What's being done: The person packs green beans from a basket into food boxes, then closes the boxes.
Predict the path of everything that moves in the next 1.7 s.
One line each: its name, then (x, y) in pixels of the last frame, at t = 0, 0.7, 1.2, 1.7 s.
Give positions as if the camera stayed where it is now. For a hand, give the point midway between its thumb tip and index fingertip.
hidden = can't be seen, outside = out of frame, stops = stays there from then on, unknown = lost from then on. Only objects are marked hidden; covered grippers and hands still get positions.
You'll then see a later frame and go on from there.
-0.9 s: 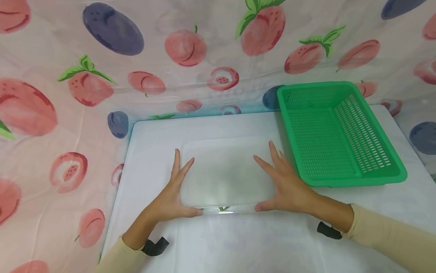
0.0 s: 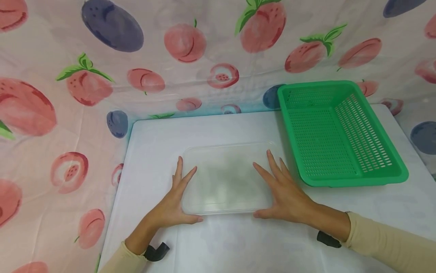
left hand: (201, 193) (200, 190) (222, 187) unknown
right hand: (255, 189) (254, 190) (245, 183) unknown

